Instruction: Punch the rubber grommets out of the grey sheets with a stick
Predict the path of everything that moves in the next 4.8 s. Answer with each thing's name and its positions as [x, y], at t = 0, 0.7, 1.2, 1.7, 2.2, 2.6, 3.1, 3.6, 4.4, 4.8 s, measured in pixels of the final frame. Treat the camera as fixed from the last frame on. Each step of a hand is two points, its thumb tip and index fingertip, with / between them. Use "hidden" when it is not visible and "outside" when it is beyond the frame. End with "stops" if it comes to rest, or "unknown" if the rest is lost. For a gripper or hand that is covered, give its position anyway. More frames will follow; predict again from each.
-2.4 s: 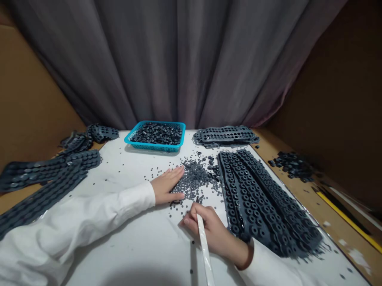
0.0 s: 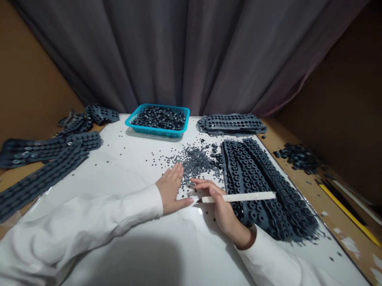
white pointed stick: [236, 197] [245, 196] [242, 196] [241, 196] [242, 195] [240, 195] [242, 196] [240, 197] [237, 190] [251, 189]
left hand: [194, 200]/[183, 169] [150, 162]/[148, 159] [185, 190]/[182, 164] [160, 161]/[153, 147] [179, 173]/[179, 153] [169, 185]/[166, 161] [169, 182]/[166, 158] [188, 191]/[185, 164] [163, 195]/[164, 198] [193, 181]/[190, 184]
right hand: [211, 186]/[196, 191] [221, 182]/[211, 189] [218, 183]/[208, 190] [218, 183]/[209, 190] [218, 183]/[209, 190] [217, 183]/[208, 190] [218, 183]/[208, 190] [216, 184]/[207, 191] [215, 183]/[203, 187] [225, 179]/[214, 185]

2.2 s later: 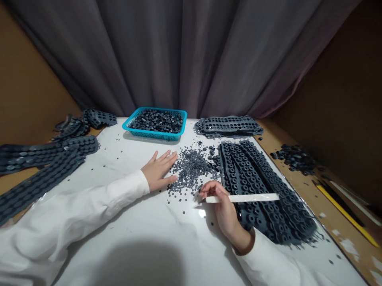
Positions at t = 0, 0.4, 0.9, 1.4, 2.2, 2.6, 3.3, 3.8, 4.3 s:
white pointed stick: [239, 198] [237, 198] [239, 199] [237, 200] [233, 192] [247, 192] [250, 187] [250, 188] [242, 197]
left hand: [176, 177]/[176, 156] [167, 188]/[164, 164] [167, 186]/[164, 162] [185, 194]/[183, 167] [160, 199]/[161, 202] [190, 185]/[187, 187] [134, 276]/[141, 274] [169, 232]/[162, 243] outside/[152, 256]
right hand: [215, 186]/[206, 193] [214, 186]/[205, 193] [215, 186]/[205, 193] [213, 187]/[204, 194] [211, 186]/[200, 190] [221, 182]/[210, 188] [223, 182]/[212, 189] [223, 182]/[214, 189] [221, 188]/[205, 197]

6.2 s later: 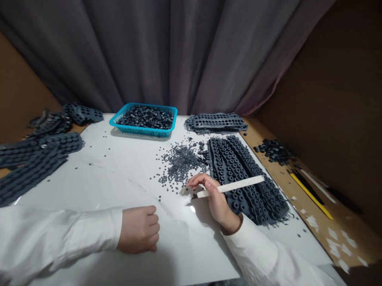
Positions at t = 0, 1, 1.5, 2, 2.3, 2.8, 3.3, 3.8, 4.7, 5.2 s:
white pointed stick: [228, 188] [228, 187] [193, 211] [202, 211] [185, 189] [188, 206] [194, 182] [213, 179] [217, 179] [227, 180]
left hand: [161, 241]/[148, 237] [139, 233]/[138, 241] [146, 122]/[127, 135] outside/[89, 45] [130, 178]/[134, 175] [171, 195]/[177, 168] [131, 134]/[132, 128] [136, 129]/[131, 129] [176, 169]/[177, 151] [95, 176]/[93, 174]
right hand: [207, 179]/[193, 187] [207, 178]/[192, 187] [178, 209]/[162, 228] [181, 205]/[166, 205] [170, 187]/[161, 183] [170, 203]/[156, 209] [179, 180]/[172, 175] [195, 174]/[185, 171] [201, 173]/[191, 175] [208, 168]/[198, 172]

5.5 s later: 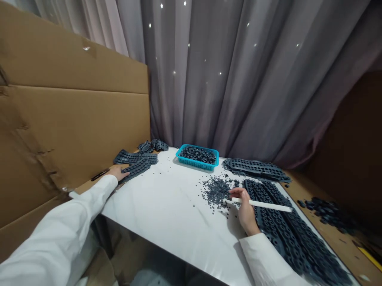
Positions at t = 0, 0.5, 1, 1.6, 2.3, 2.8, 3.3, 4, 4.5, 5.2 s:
white pointed stick: [258, 204] [253, 202] [219, 191] [211, 201] [229, 206] [215, 214] [228, 221] [215, 225] [216, 232] [217, 217]
grey rubber grommet sheet: [133, 171] [154, 151] [192, 171] [190, 186] [191, 185] [192, 183] [190, 189] stops
left hand: [133, 168]/[132, 165] [157, 142]/[159, 143] [194, 173]/[195, 165] [191, 165]/[192, 164] [195, 168]/[195, 155] [195, 164]/[194, 148] [191, 179]/[193, 168] [190, 257]/[201, 229] [189, 251]/[201, 229] [191, 256]/[201, 232]
right hand: [242, 190]/[234, 193] [239, 190]/[232, 200] [220, 184]/[213, 191] [203, 193]/[201, 202] [216, 197]/[215, 198] [195, 209]/[201, 205] [213, 213]/[206, 205] [202, 217]/[198, 214] [205, 216]/[198, 214] [202, 211]/[199, 210]

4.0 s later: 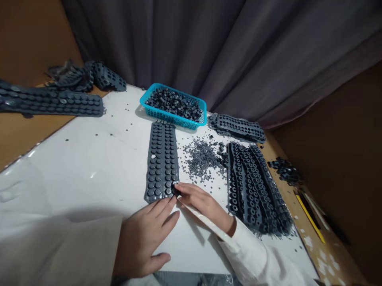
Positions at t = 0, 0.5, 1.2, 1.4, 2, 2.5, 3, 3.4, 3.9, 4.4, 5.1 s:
white pointed stick: [203, 219] [202, 224] [205, 206] [203, 216] [204, 200] [202, 212] [204, 192] [197, 207] [207, 188] [206, 188] [208, 196]
left hand: [165, 253]/[179, 215] [163, 250]/[179, 219] [166, 256]/[180, 219] [166, 252]/[179, 219] [164, 240]/[176, 211] [163, 239]/[175, 206] [163, 239]/[174, 203] [161, 238]/[174, 204] [160, 244]/[175, 207] [172, 234]/[176, 200] [172, 249]/[178, 215]
right hand: [183, 206]/[177, 204] [186, 199]/[176, 199] [183, 197]/[179, 196] [187, 191]/[181, 189] [182, 188]/[178, 187] [184, 187]/[177, 183] [182, 181]/[179, 179] [181, 183]/[175, 180] [184, 175]/[181, 173] [183, 175]/[180, 174] [184, 185]/[180, 184]

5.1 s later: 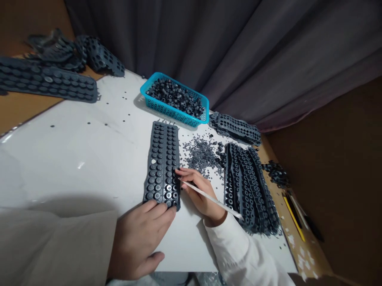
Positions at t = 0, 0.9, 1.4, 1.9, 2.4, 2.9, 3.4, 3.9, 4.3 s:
white pointed stick: [208, 197] [216, 189] [205, 196] [210, 188] [205, 188] [209, 177] [206, 184] [217, 180] [215, 203]
grey rubber grommet sheet: [164, 163] [165, 164] [164, 165] [165, 166] [166, 166] [165, 166] [165, 167] [167, 168] [167, 170]
left hand: [168, 249]/[175, 214] [164, 246]/[178, 218] [163, 245]/[179, 220] [156, 247]/[180, 221] [157, 245]/[181, 223] [160, 245]/[180, 221] [160, 244]/[181, 223] [166, 250]/[180, 225] [166, 252]/[180, 235]
right hand: [184, 184]/[180, 183] [193, 173]/[190, 171] [183, 182]/[179, 180] [187, 173]/[183, 171] [192, 164]/[186, 161] [186, 168]/[183, 167] [185, 169]/[181, 168] [205, 162]/[204, 159] [186, 193]/[183, 190]

